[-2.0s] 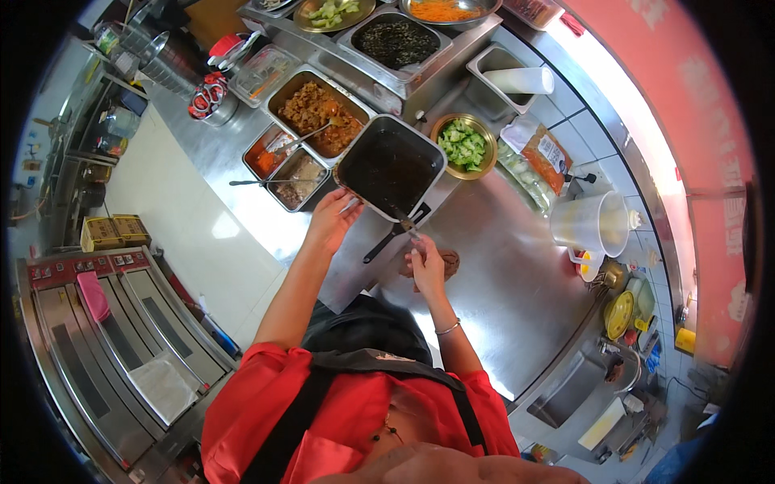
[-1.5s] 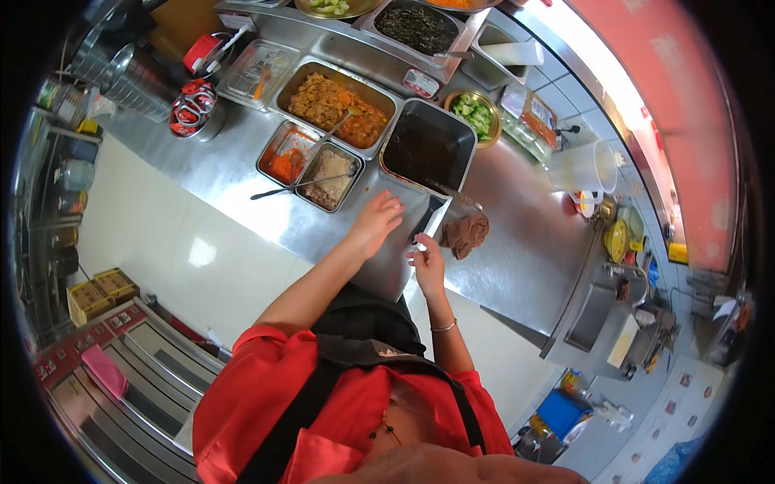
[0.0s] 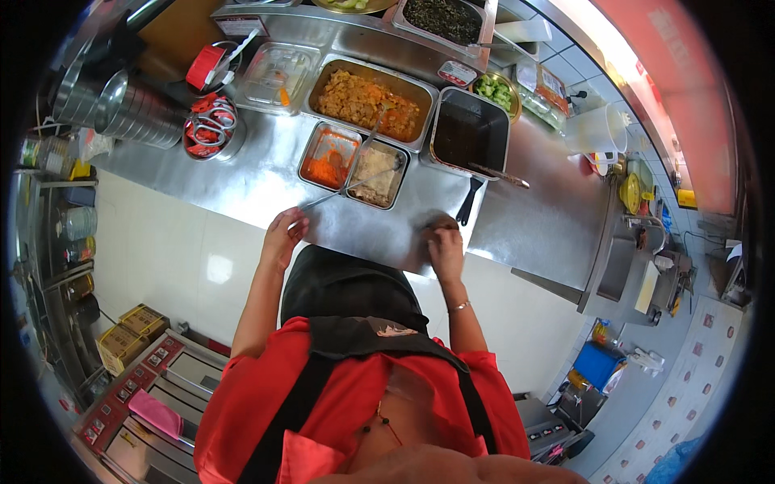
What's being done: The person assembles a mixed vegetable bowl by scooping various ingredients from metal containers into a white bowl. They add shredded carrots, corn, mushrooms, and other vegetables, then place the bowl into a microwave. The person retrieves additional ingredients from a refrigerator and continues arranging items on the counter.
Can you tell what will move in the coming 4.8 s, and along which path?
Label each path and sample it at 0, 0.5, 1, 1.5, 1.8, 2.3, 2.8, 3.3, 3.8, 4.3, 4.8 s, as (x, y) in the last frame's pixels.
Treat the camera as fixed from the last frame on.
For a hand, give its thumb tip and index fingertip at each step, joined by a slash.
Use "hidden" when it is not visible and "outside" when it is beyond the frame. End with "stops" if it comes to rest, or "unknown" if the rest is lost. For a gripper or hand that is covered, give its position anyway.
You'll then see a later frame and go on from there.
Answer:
brown cloth: (427, 232) (499, 219) stops
long metal spoon: (343, 190) (367, 200) (389, 181) (373, 176) (389, 179) (375, 186) (386, 203) (394, 183) (386, 190) (382, 184) (392, 176)
left hand: (292, 212)/(297, 210) (351, 232)/(357, 235) (320, 188)/(320, 192) (320, 182)/(310, 171) (320, 182)/(311, 173) (319, 183)/(310, 173) (321, 182)/(310, 172) (331, 212)/(327, 204) (365, 198)/(370, 196) (362, 202)/(370, 201) (369, 201)/(377, 199)
right hand: (436, 241)/(437, 232) (380, 226)/(376, 206) (394, 216)/(394, 202) (382, 217)/(378, 198) (400, 224)/(395, 203) (394, 221)/(385, 202) (408, 236)/(401, 216) (404, 208)/(403, 204) (403, 219)/(402, 212) (381, 203)/(381, 197) (388, 167)/(387, 171)

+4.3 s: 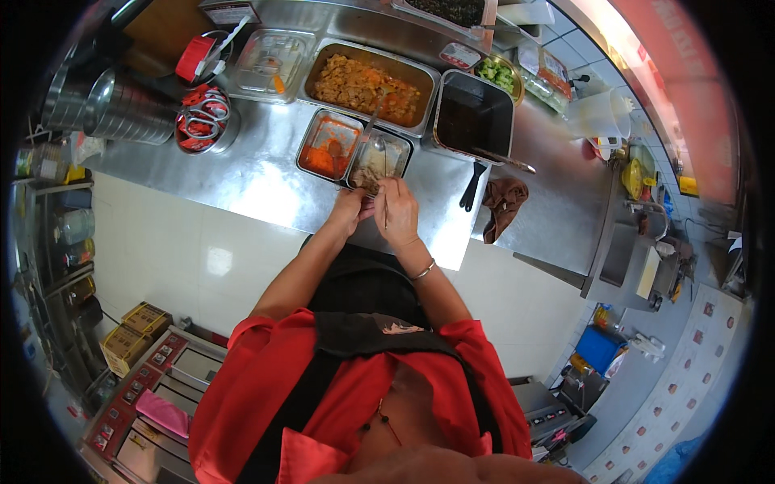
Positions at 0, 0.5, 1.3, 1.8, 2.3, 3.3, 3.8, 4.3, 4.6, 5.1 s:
long metal spoon: (385, 172) (394, 163) (383, 194) (383, 169) (384, 195) (413, 190) (413, 199) (422, 205) (403, 214) (403, 214)
short metal spoon: (334, 150) (334, 150) (334, 150) (334, 150) (334, 150) (334, 150) (334, 150) (399, 195) (399, 217) (357, 158)
small steel pan of pale meat: (380, 160) (373, 163) (375, 159) (376, 161) (376, 161) (401, 169) stops
small steel pan of orange food: (329, 145) (329, 145) (329, 145) (329, 145) (329, 145) (353, 151) stops
left hand: (363, 190)/(371, 189) (370, 189)/(378, 186) (367, 188)/(373, 190) (365, 190)/(374, 192) (365, 188)/(373, 191) (390, 196)/(395, 204) (346, 184)/(351, 197) (341, 191)/(331, 197) (357, 211)/(351, 221) (338, 227)/(350, 228)
right hand: (384, 191)/(383, 184) (389, 154)/(388, 157) (400, 214)/(396, 202) (397, 201)/(394, 194) (394, 222)/(392, 207) (422, 221)/(418, 204) (419, 216)/(411, 201) (413, 215)/(411, 204) (358, 203)/(358, 201) (391, 153)/(390, 151)

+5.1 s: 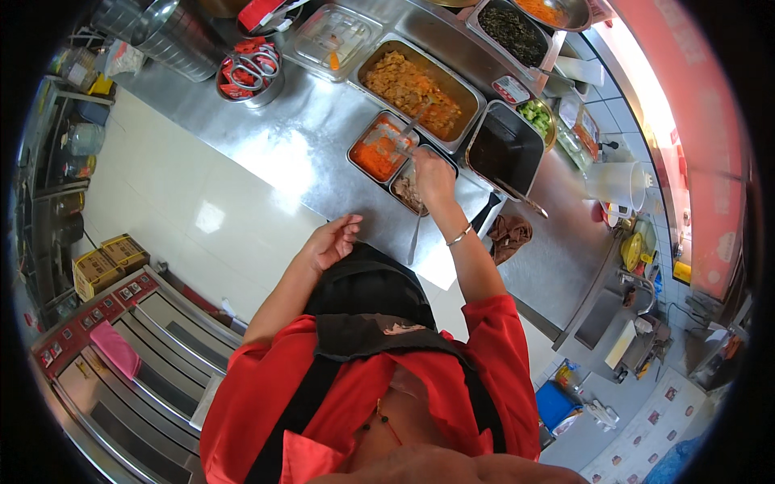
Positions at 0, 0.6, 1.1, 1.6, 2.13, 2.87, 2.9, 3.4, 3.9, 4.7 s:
short metal spoon: (402, 151) (387, 148) (395, 145) (388, 154) (372, 151) (382, 169) (380, 172) hidden hidden hidden
left hand: (347, 215)/(359, 220) (331, 210)/(341, 213) (332, 212)/(341, 214) (330, 188)/(336, 188) (344, 167)/(333, 154) (309, 232)/(306, 223) (305, 240)/(301, 232) (226, 291)/(232, 288) (138, 261)/(146, 261) (96, 252)/(103, 248)
right hand: (420, 160)/(419, 158) (407, 157)/(404, 155) (412, 161)/(412, 160) (405, 166)/(408, 169) (396, 169)/(399, 172) (386, 177)/(390, 165) (384, 182)/(388, 170) (247, 259)/(244, 254) (137, 217)/(134, 210) (56, 208)/(54, 207)

